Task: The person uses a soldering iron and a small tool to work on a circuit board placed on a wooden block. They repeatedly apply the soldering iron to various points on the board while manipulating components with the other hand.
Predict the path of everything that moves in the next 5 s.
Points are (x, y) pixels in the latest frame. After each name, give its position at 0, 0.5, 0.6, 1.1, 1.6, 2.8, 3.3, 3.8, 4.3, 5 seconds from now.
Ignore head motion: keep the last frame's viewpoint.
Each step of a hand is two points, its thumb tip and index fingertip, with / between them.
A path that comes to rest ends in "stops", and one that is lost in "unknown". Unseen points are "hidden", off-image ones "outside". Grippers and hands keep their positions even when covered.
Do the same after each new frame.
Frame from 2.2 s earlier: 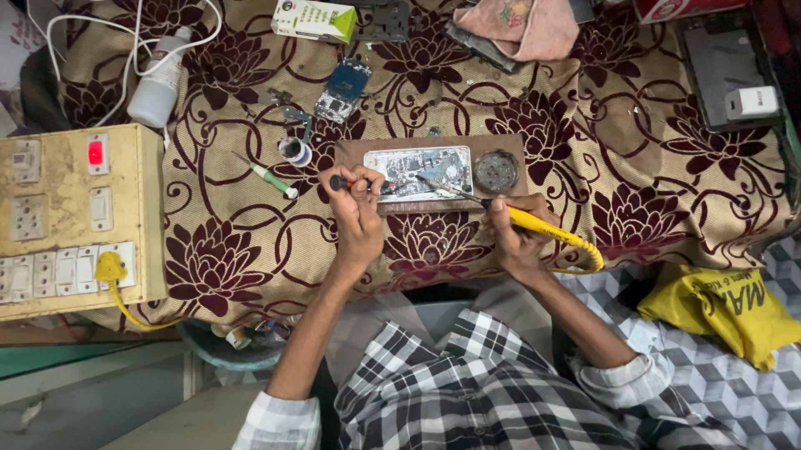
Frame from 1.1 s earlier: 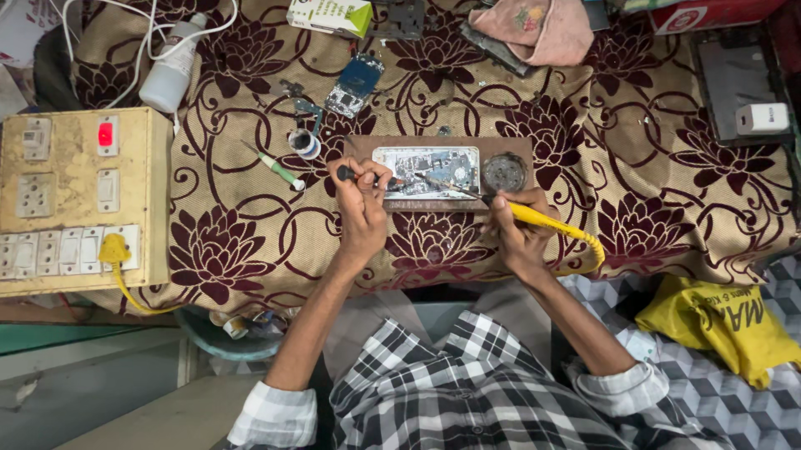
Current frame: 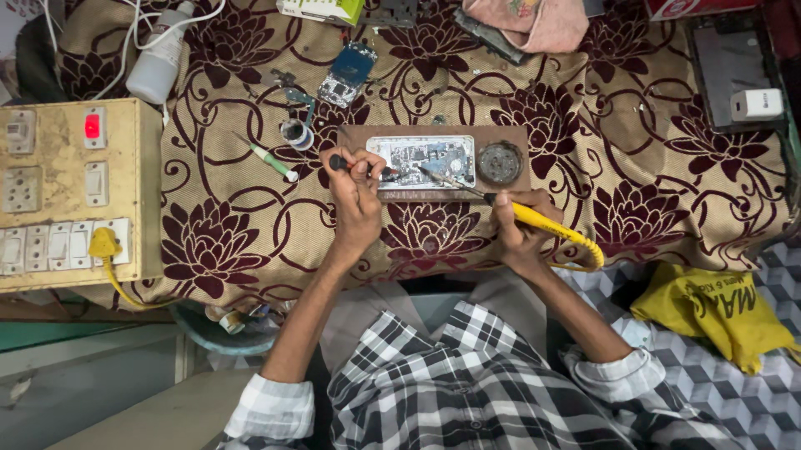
yellow soldering iron: (511, 207) (513, 199) (513, 198) (513, 197) (509, 195) (512, 199) (510, 196) (515, 190) (515, 191) (495, 173)
left hand: (358, 163)/(359, 168) (355, 160)/(356, 169) (354, 160)/(356, 169) (355, 162)/(357, 171) (358, 161)/(358, 166) (354, 162)/(357, 171) (356, 160)/(355, 167) (358, 161)/(359, 154) (357, 160)/(355, 163) (362, 151)/(366, 151)
right hand: (504, 198)/(508, 201) (505, 192)/(509, 190) (506, 191)/(509, 188) (503, 193)/(506, 187) (501, 188)/(502, 184) (503, 191)/(504, 190) (502, 188)/(503, 184) (506, 181)/(506, 181) (504, 183)/(509, 186) (481, 161)/(485, 178)

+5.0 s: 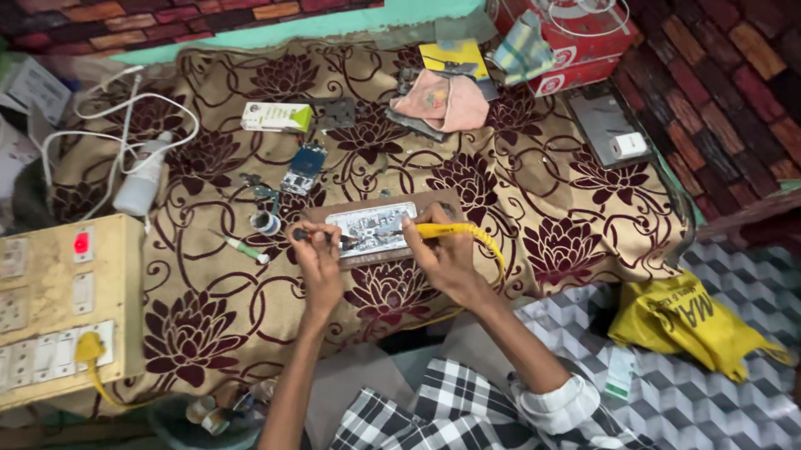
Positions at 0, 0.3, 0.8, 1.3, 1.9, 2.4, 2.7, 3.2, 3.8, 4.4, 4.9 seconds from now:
yellow soldering iron: (423, 230) (414, 225) (424, 219) (451, 255) (444, 248) (446, 249) (449, 256) (443, 250) (439, 261) stops
right hand: (410, 222)/(416, 235) (400, 219)/(405, 218) (410, 211)/(416, 227) (437, 250)/(446, 244) (436, 239)/(436, 243) (437, 240)/(440, 246) (442, 247)/(446, 253) (434, 241)/(437, 244) (429, 251)/(434, 255) (436, 248)/(442, 252) (431, 250)/(437, 256)

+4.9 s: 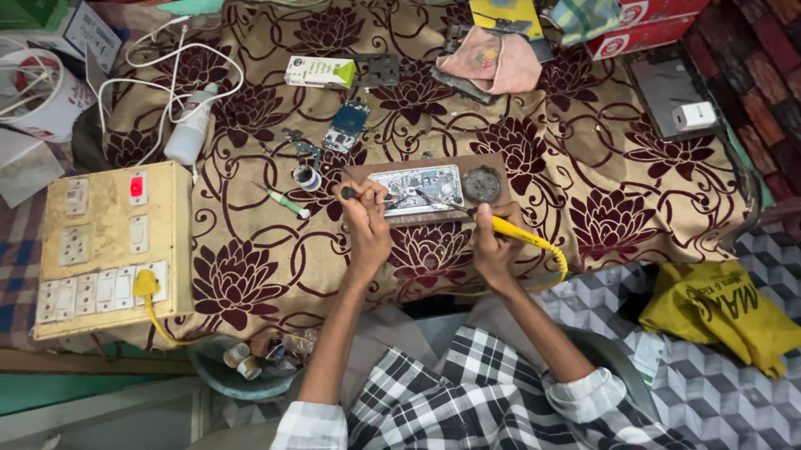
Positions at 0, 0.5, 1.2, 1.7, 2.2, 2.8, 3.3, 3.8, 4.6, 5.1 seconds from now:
yellow soldering iron: (492, 221) (498, 228) (492, 212) (493, 198) (492, 202) (492, 206) (490, 205) (487, 204) (488, 207) (490, 212)
left hand: (367, 190)/(367, 197) (368, 190)/(365, 198) (371, 195)/(369, 205) (371, 196)/(368, 201) (364, 194)/(360, 176) (371, 183)/(349, 158) (369, 187)/(355, 162) (367, 187)/(352, 163) (367, 187)/(356, 169) (368, 189)/(364, 184)
right hand: (482, 209)/(487, 217) (490, 214)/(496, 222) (481, 206)/(483, 200) (487, 198)/(491, 191) (485, 195)/(489, 197) (485, 201)/(493, 202) (481, 201)/(486, 195) (479, 200)/(485, 200) (480, 200)/(487, 205) (482, 202)/(488, 209)

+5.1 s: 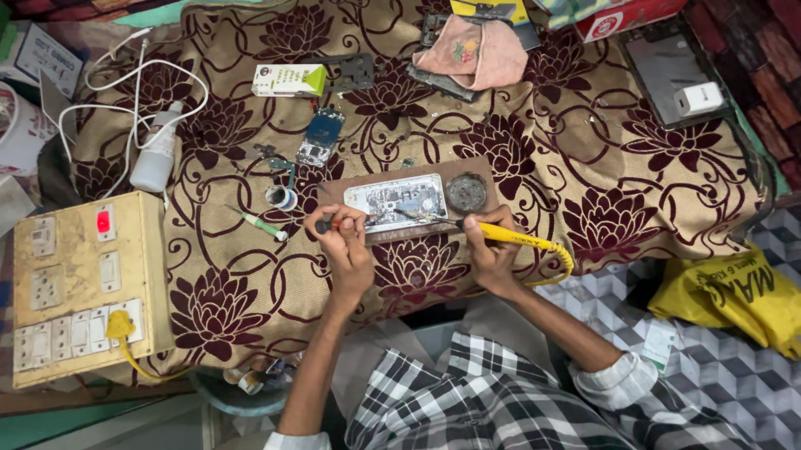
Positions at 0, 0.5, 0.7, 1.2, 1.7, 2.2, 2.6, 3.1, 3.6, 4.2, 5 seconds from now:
left hand: (345, 217)/(340, 211) (343, 219)/(341, 214) (344, 219)/(344, 217) (343, 225)/(340, 220) (346, 224)/(344, 223) (346, 226)/(345, 230) (350, 225)/(347, 228) (347, 229)/(348, 226) (338, 219)/(346, 220) stops
right hand: (470, 220)/(477, 226) (462, 220)/(466, 220) (459, 223)/(462, 218) (465, 218)/(472, 223) (463, 227)/(472, 229) (465, 226)/(473, 231) (468, 221)/(478, 227) (476, 219)/(484, 225) (474, 224)/(484, 231) (480, 223)/(487, 210) (477, 227)/(486, 220)

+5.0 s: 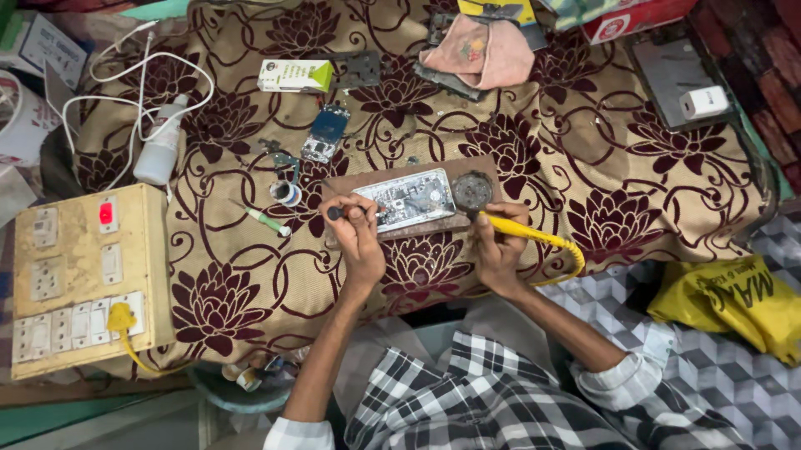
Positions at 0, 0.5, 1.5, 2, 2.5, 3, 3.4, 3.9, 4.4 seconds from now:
small black and orange screwdriver: (353, 211) (355, 207) (354, 209) (354, 209) (355, 208) (357, 211) (354, 209) (353, 190) (353, 184)
left hand: (351, 208)/(355, 204) (355, 202)/(355, 200) (355, 204)/(356, 202) (355, 204)/(355, 204) (356, 204)/(355, 203) (358, 211)/(356, 189) (352, 210)/(350, 186) (350, 186)/(349, 165) (353, 179)/(349, 158)
right hand: (483, 219)/(492, 211) (477, 217)/(494, 205) (479, 211)/(489, 211) (478, 213)/(488, 215) (479, 212)/(489, 216) (483, 214)/(491, 217) (481, 212)/(491, 216) (473, 211)/(483, 221) (467, 208)/(472, 213)

